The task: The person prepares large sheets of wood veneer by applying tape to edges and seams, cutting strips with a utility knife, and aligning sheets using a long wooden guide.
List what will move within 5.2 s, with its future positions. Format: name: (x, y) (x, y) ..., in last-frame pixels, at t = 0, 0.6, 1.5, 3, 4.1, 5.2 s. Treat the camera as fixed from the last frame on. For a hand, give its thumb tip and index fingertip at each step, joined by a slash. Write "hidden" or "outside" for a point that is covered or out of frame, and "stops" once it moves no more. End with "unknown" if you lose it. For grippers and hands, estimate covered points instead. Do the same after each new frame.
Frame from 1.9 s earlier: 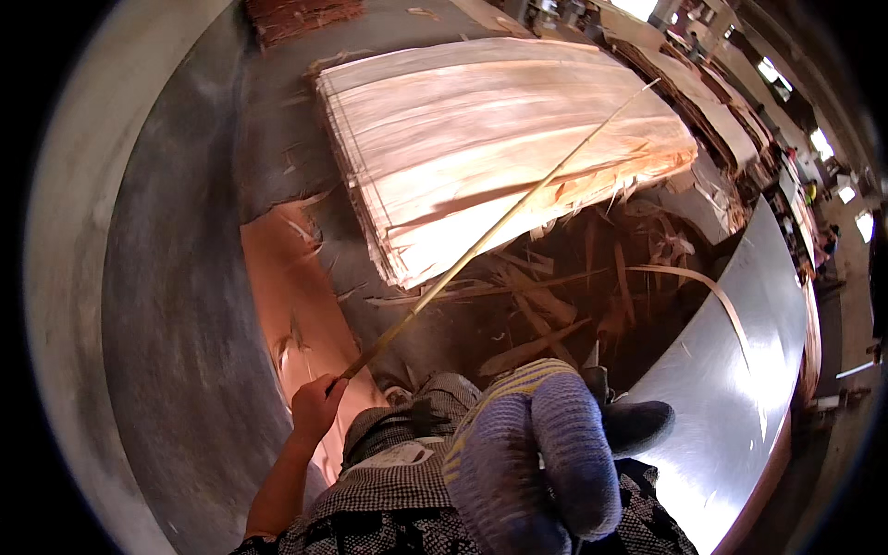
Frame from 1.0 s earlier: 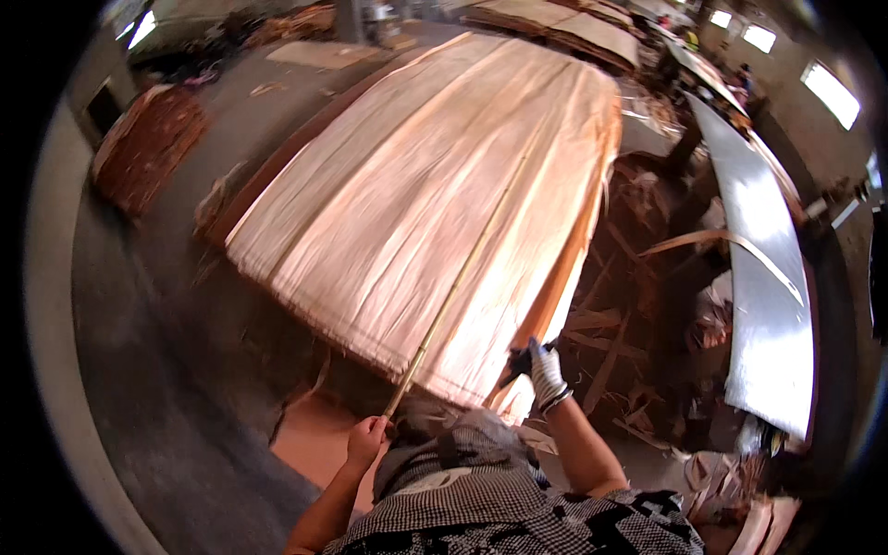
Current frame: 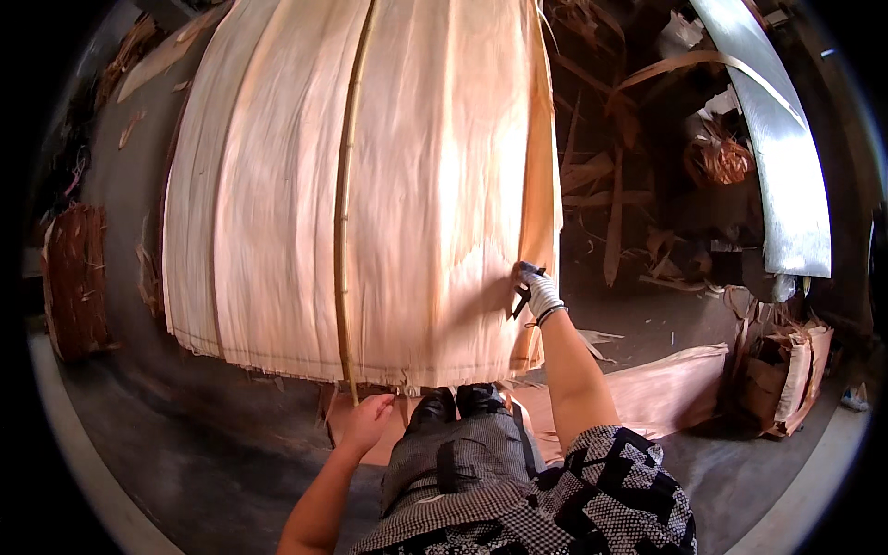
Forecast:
black utility knife: (523, 297) hidden hidden (618, 514) (829, 346) (825, 270)
large pale veneer sheet: (416, 166) (454, 84) (336, 123) (461, 126) (808, 165) (778, 125)
left hand: (389, 409)/(389, 397) (396, 206)/(390, 209) (248, 248)/(252, 249) (361, 380)/(372, 378) (737, 271)/(739, 273) (759, 239)/(757, 241)
right hand: (523, 270)/(522, 263) (400, 293)/(399, 271) (395, 404)/(398, 395) (638, 485)/(638, 486) (834, 330)/(834, 333) (825, 255)/(826, 256)

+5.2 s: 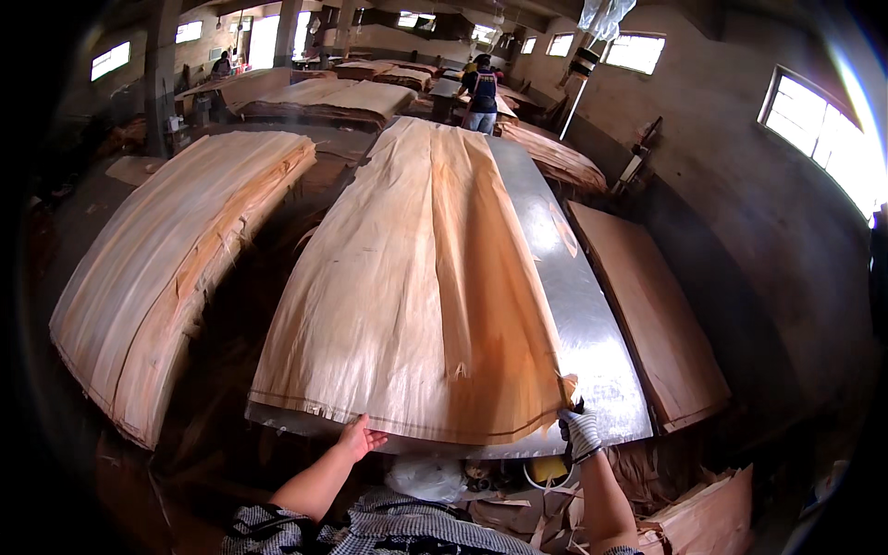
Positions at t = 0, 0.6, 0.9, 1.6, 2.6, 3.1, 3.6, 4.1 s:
long bamboo guide stick: hidden hidden hidden (569, 296) (569, 291) (578, 310) (594, 335) (513, 346)
large pale veneer sheet: (416, 271) (421, 282) (412, 307) (425, 290) (429, 274) (453, 270) (476, 289) (457, 320)
left hand: (364, 415)/(376, 421) (365, 429)/(373, 434) (379, 425)/(385, 428) (379, 420)/(383, 422) (374, 424)/(376, 424) (369, 419)/(372, 420) (349, 420)/(358, 420) (275, 414)/(287, 414)
right hand: (561, 413)/(565, 414) (573, 425)/(573, 421) (562, 516)/(566, 505) (599, 414)/(603, 413) (589, 406)/(594, 400) (587, 483)/(591, 484) (606, 485)/(607, 486) (502, 486)/(502, 492)

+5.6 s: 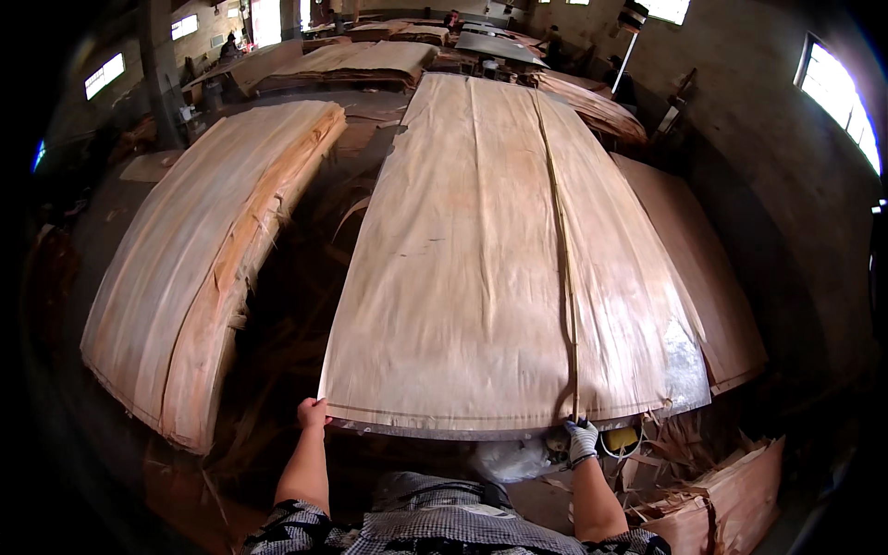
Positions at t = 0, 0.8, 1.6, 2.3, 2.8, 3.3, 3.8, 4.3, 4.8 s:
long bamboo guide stick: (562, 229) (571, 235) (630, 303) (560, 197) stops
large pale veneer sheet: (493, 229) (510, 245) (505, 225) stops
ragged orange veneer strip: hidden hidden (754, 530) (752, 517) (743, 493) (739, 440) (652, 277) (319, 204) (307, 173)
left hand: (322, 400)/(320, 404) (319, 400)/(314, 396) (560, 455)/(576, 440) (580, 521)/(579, 514) (533, 534)/(530, 527) (382, 535)/(382, 529) (273, 484)/(275, 478) (194, 390)/(200, 395) (299, 224)/(303, 227)
right hand: (562, 422)/(568, 417) (582, 401)/(589, 401) (617, 547)/(617, 544) (701, 529)/(713, 526) (731, 505)/(736, 500) (783, 369)/(784, 362) (580, 195)/(577, 196) (325, 235)/(326, 232) (281, 243)/(285, 232)

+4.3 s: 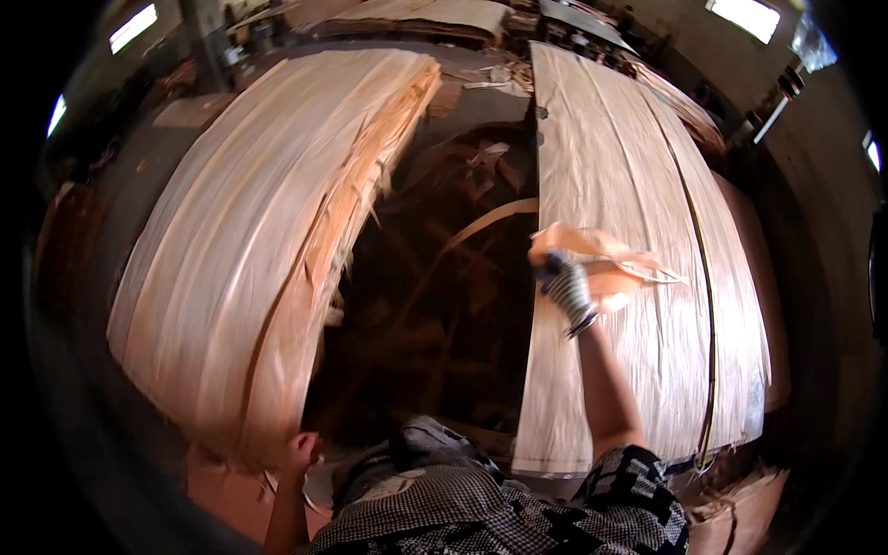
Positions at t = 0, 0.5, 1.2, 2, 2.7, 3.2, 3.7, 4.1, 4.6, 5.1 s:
black utility knife: hidden hidden (559, 216) (573, 156) (544, 177) (538, 190) (541, 175) (550, 127) (559, 144) (536, 197)
ragged orange veneer strip: (608, 266) (557, 198) (544, 108) (596, 69) (580, 104) (583, 109) (579, 100) (576, 87) (578, 88) (584, 106)
left hand: (317, 433)/(321, 434) (478, 232)/(477, 234) (524, 110)/(527, 116) (583, 68)/(591, 66) (528, 128)/(546, 129) (529, 127)/(548, 124) (536, 129)/(551, 124) (540, 126)/(550, 113) (537, 128)/(551, 117) (547, 151)/(566, 141)
right hand: (543, 268)/(543, 263) (467, 262)/(468, 245) (572, 210)/(575, 216) (596, 157)/(600, 162) (544, 174)/(546, 179) (538, 186)/(538, 189) (543, 173)/(541, 176) (548, 128)/(551, 129) (561, 143)/(564, 148) (535, 196)/(538, 200)

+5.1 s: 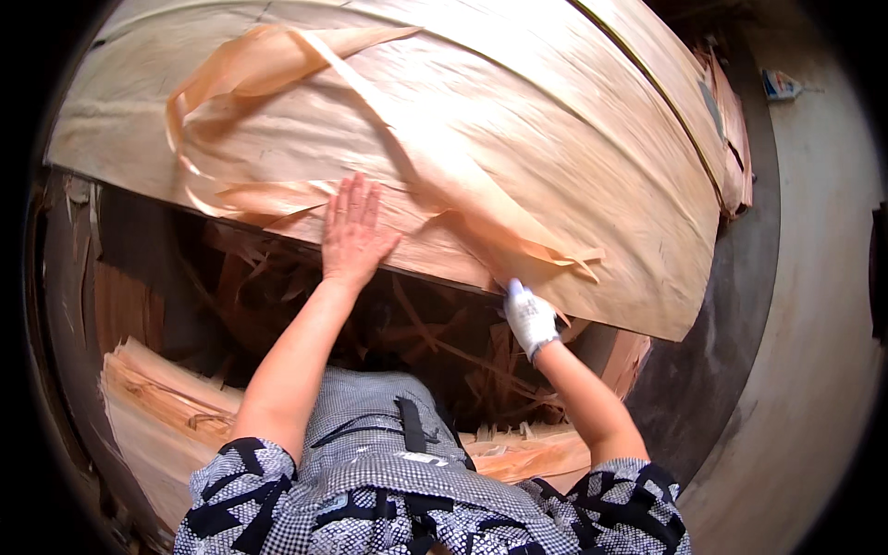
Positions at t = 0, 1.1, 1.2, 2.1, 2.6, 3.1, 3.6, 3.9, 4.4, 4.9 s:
black utility knife: (505, 291) (422, 237) (415, 242) (392, 248) (390, 249) (402, 204) (71, 152) hidden hidden (129, 31)
ragged orange veneer strip: (382, 139) (355, 107) (326, 96) (350, 130) (335, 113) (179, 88) (63, 195) (66, 145) hidden (105, 54)
left hand: (397, 236)/(375, 181) (366, 246)/(360, 186) (299, 234)/(283, 175) (346, 117)/(349, 109) (344, 87)/(344, 84) (121, 161)/(130, 140) (49, 211)/(50, 193) unknown
right hand: (513, 299)/(513, 291) (431, 250)/(428, 239) (429, 255)/(422, 242) (407, 250)/(409, 243) (401, 249)/(404, 246) (406, 211)/(401, 197) (62, 180)/(75, 166) (70, 116)/(74, 114) unknown

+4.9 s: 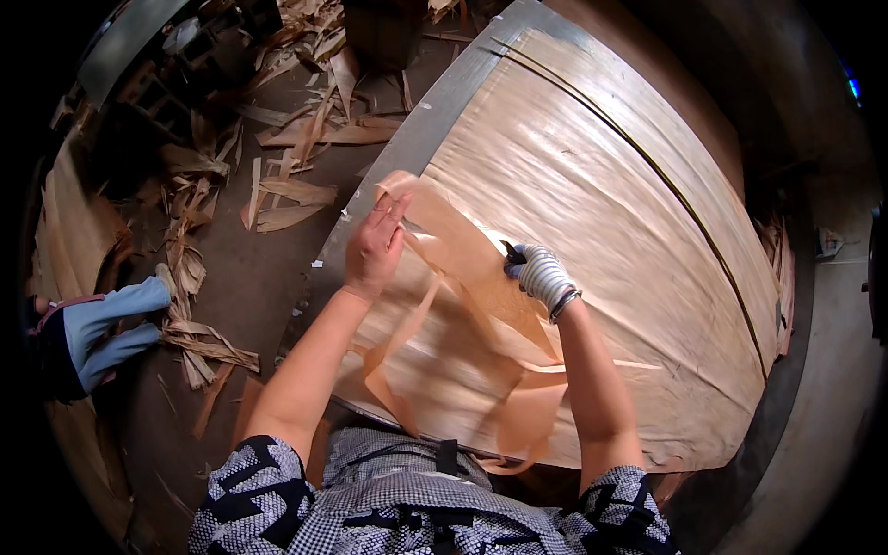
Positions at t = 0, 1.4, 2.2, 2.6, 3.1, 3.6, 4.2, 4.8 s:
black utility knife: (515, 257) (519, 253) (453, 248) (405, 229) (415, 257) (510, 246) (426, 215) (560, 312)
ragged orange veneer strip: (479, 277) (466, 257) (445, 250) (457, 257) (470, 265) (480, 275) (475, 286) (487, 281)
left hand: (396, 231)/(403, 190) (294, 291)/(271, 250) (385, 229)/(393, 202) (388, 228)/(400, 204) (375, 208)/(369, 180) (455, 260)/(446, 224) (445, 249)/(419, 215) (438, 250)/(419, 214)
right hand: (509, 272)/(509, 265) (512, 268)/(512, 267) (444, 255)/(450, 253) (404, 233)/(415, 237) (409, 276)/(419, 265) (506, 256)/(511, 247) (435, 210)/(446, 220) (567, 318)/(574, 313)

